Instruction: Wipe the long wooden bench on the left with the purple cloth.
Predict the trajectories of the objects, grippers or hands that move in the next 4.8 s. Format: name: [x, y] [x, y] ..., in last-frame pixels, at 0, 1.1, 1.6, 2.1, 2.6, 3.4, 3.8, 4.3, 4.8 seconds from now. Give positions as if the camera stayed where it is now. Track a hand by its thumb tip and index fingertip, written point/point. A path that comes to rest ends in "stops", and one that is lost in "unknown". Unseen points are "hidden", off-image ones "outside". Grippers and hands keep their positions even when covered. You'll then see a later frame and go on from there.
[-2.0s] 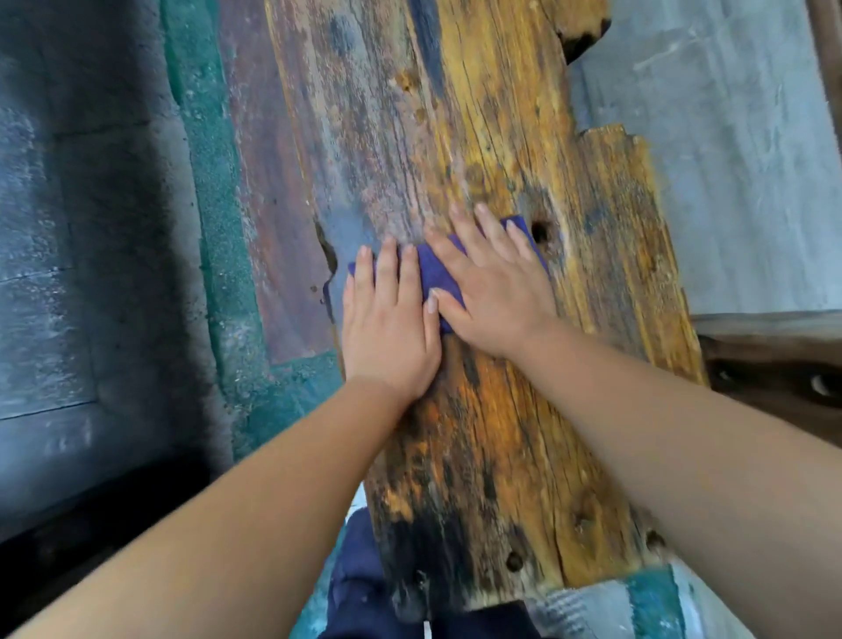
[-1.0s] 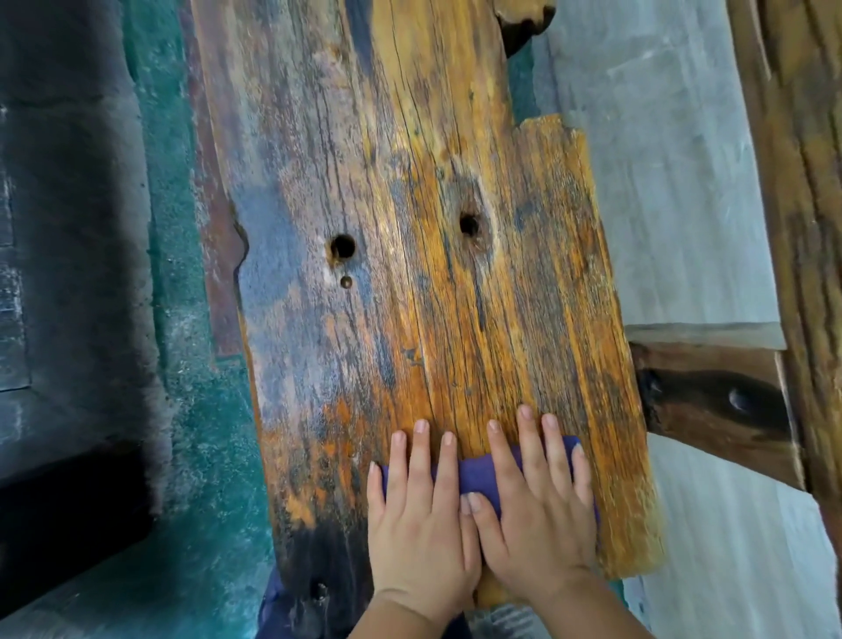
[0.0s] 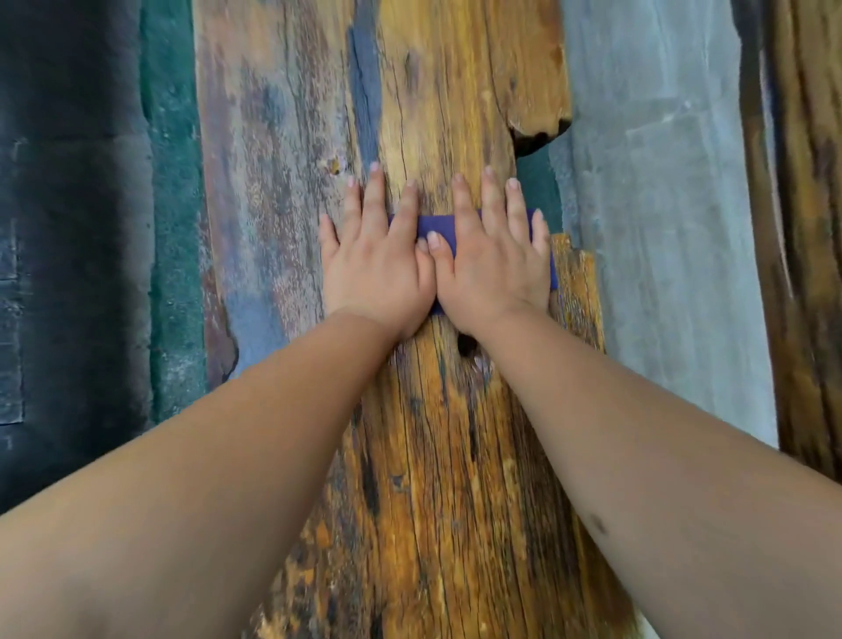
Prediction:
purple cloth: [460, 258] [436, 60] [319, 169] [314, 172] [303, 45] outside outside outside outside
left hand: [421, 239]/[406, 184] [406, 20]/outside [272, 155]/[268, 110] [277, 162]/[272, 113] [269, 37]/outside outside outside outside outside
right hand: [435, 231]/[463, 177] [423, 21]/outside [294, 150]/[324, 90] [292, 161]/[310, 116] [283, 31]/outside outside outside outside outside

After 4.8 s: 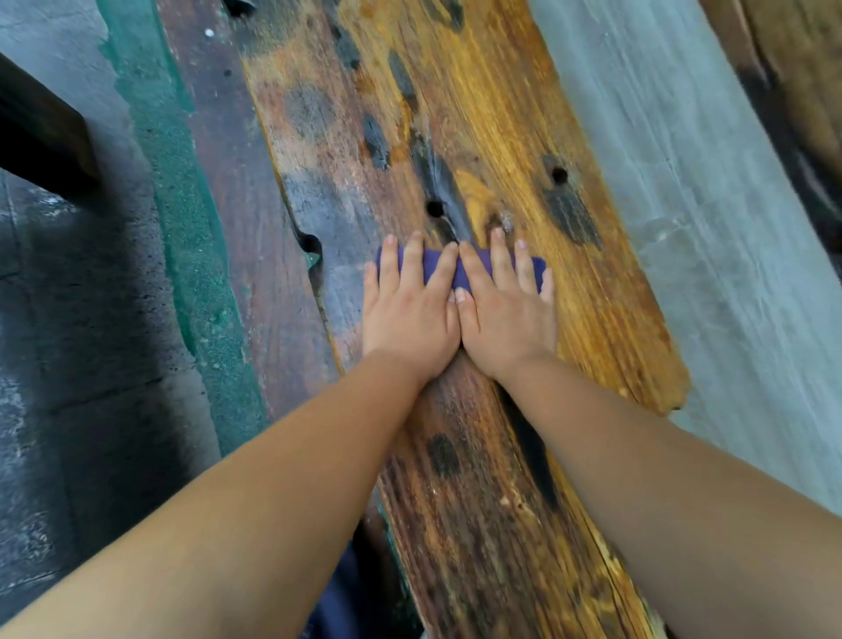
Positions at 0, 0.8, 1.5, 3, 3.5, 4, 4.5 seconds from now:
purple cloth: [462, 290] [475, 185] [470, 53] [362, 115] [332, 24] outside outside
left hand: [454, 289]/[445, 248] [458, 174]/[453, 136] [458, 33]/[457, 4] [333, 117]/[321, 80] [304, 21]/outside outside outside
right hand: [462, 289]/[467, 248] [466, 176]/[471, 141] [465, 40]/[474, 14] [346, 109]/[343, 78] [315, 13]/outside outside outside

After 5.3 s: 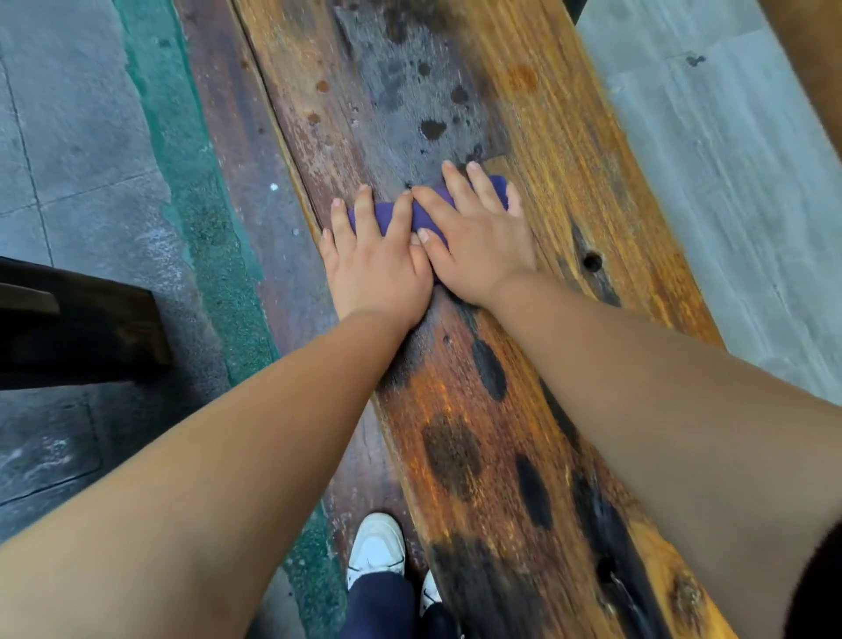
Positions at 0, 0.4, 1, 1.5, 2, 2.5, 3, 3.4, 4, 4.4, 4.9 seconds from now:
purple cloth: [434, 237] [487, 275] [501, 138] [504, 46] [499, 5] [496, 8] [378, 128] [369, 116] outside outside outside
left hand: [413, 239]/[401, 198] [467, 270]/[467, 225] [483, 121]/[483, 83] [483, 26]/outside outside outside [348, 138]/[334, 104] [339, 123]/[327, 87] outside outside outside
right hand: [425, 229]/[421, 189] [479, 270]/[488, 227] [494, 124]/[504, 84] [494, 30]/outside outside outside [363, 128]/[359, 92] [352, 113]/[349, 79] outside outside outside

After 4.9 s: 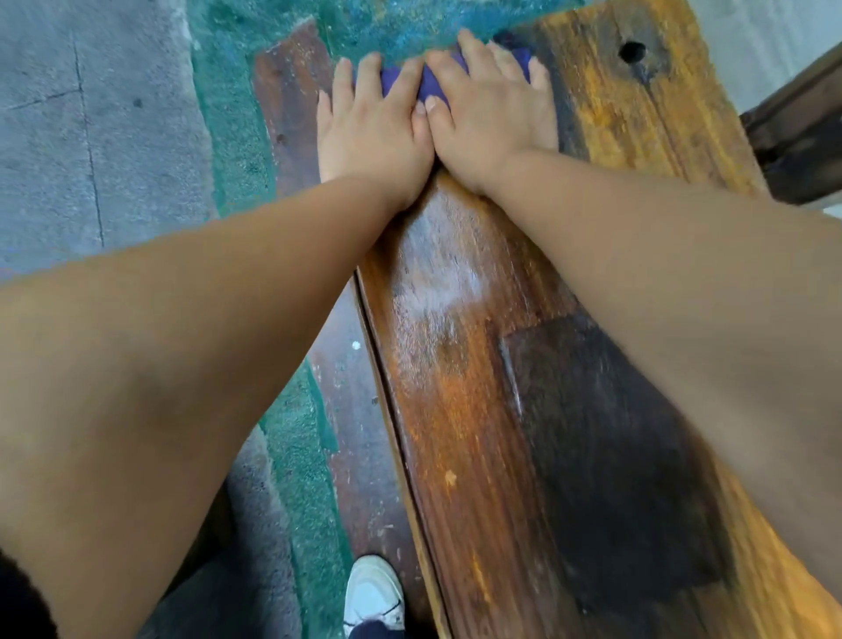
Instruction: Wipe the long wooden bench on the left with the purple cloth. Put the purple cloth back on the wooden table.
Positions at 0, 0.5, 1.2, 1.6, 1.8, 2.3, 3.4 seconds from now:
purple cloth: [450, 108] [583, 308] [618, 150] [619, 67] [622, 49] [608, 27] hidden
left hand: [420, 107]/[412, 64] [568, 316]/[561, 261] [603, 130]/[604, 83] [605, 55]/[599, 12] [602, 44]/[595, 9] [606, 5]/outside unknown
right hand: [436, 101]/[435, 57] [582, 311]/[589, 257] [617, 134]/[626, 89] [615, 51]/[625, 2] [616, 42]/[624, 7] [614, 8]/outside unknown

